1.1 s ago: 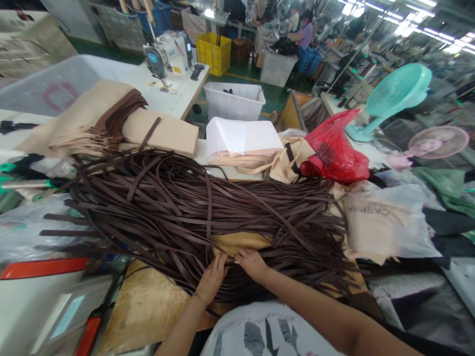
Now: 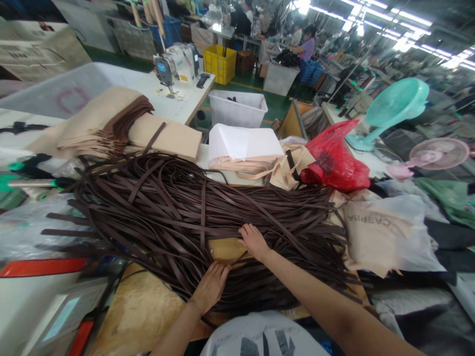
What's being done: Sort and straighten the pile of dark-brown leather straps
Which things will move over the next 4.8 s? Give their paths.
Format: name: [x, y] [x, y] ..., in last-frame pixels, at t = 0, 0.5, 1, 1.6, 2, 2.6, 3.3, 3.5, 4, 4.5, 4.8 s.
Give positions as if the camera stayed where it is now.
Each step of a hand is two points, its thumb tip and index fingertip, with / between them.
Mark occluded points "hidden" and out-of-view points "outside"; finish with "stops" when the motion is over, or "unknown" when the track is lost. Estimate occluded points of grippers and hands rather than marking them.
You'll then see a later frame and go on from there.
left hand: [224, 277]/[232, 268] [226, 269]/[228, 260] [225, 273]/[231, 267] [225, 272]/[231, 264] [225, 273]/[230, 269] [225, 276]/[230, 267] [225, 275]/[229, 265] [227, 268]/[231, 253] [225, 269]/[229, 266] stops
right hand: [239, 241]/[238, 235] [240, 248]/[238, 248] [241, 236]/[239, 232] [236, 266]/[235, 266] [236, 234]/[234, 229] [231, 265]/[230, 262] [242, 238]/[239, 238] [240, 253]/[235, 250] [243, 237]/[241, 236] [240, 239]/[239, 238] [239, 239]/[237, 239]

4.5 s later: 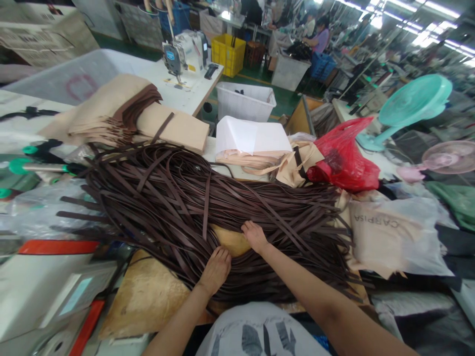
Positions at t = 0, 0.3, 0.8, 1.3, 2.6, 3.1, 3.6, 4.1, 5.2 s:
left hand: [230, 260]/[232, 262] [229, 260]/[232, 261] [228, 262]/[234, 257] [229, 262]/[234, 259] [228, 263]/[235, 253] [228, 263]/[233, 257] [230, 264]/[233, 260] [229, 263]/[237, 245] [229, 265]/[236, 256]
right hand: [244, 232]/[243, 231] [244, 232]/[241, 232] [239, 252]/[241, 254] [246, 232]/[244, 231] [243, 234]/[241, 232] [242, 235]/[243, 233] [242, 241]/[240, 239] [243, 249]/[239, 246] [244, 239]/[246, 238]

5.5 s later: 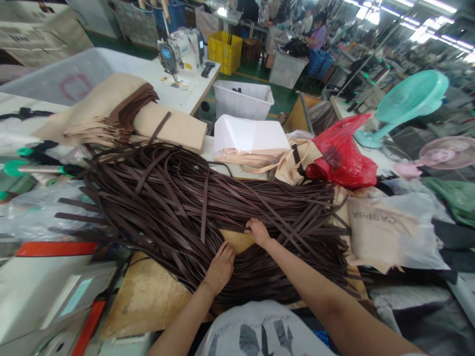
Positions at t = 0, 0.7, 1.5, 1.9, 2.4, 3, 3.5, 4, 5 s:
left hand: [231, 263]/[236, 254] [227, 262]/[236, 251] [232, 260]/[235, 252] [231, 261]/[235, 257] [231, 262]/[235, 257] [230, 262]/[235, 257] [229, 264]/[238, 253] [228, 260]/[237, 238] [235, 260]/[237, 249]
right hand: [246, 232]/[246, 229] [238, 256]/[239, 255] [240, 250]/[238, 248] [281, 257]/[287, 255] [279, 238]/[274, 234] [304, 233]/[305, 235] [249, 229]/[245, 226] [253, 240]/[249, 235] [237, 228]/[233, 228]

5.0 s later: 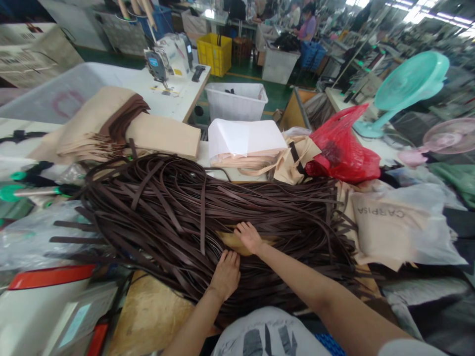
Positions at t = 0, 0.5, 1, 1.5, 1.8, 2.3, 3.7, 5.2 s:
left hand: [240, 269]/[241, 256] [241, 265]/[242, 252] [238, 261]/[239, 259] stops
right hand: [239, 235]/[236, 234] [245, 243]/[243, 240] [247, 234]/[246, 228] [241, 255]/[240, 252] [242, 230]/[238, 228] [241, 235]/[238, 233] [248, 232]/[247, 224] [245, 226]/[243, 223]

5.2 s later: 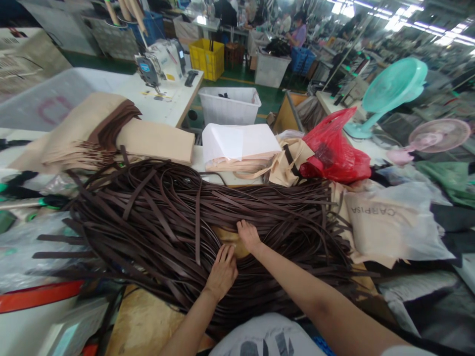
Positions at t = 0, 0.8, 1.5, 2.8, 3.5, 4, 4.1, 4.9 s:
left hand: [236, 265]/[237, 260] [235, 266]/[237, 263] [236, 263]/[239, 260] [238, 263]/[238, 260] [237, 265]/[241, 258] [238, 263]/[240, 244] [238, 264]/[241, 248] [238, 263]/[238, 257]
right hand: [242, 231]/[239, 228] [239, 251]/[241, 249] [245, 237]/[242, 235] [247, 234]/[246, 231] [246, 234]/[245, 228] [246, 253]/[237, 247] [246, 257]/[240, 255] [248, 233]/[244, 232]

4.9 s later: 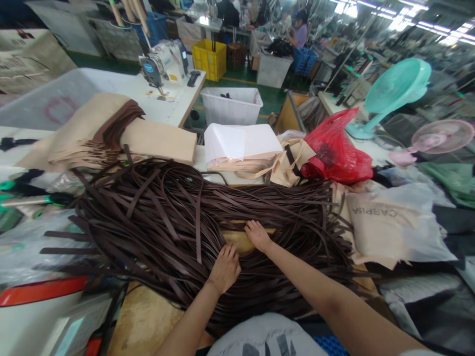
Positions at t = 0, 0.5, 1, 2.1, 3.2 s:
right hand: [249, 232]/[245, 231] [250, 230]/[247, 227] [248, 236]/[247, 234] [247, 251]/[241, 249] [246, 223]/[242, 221]

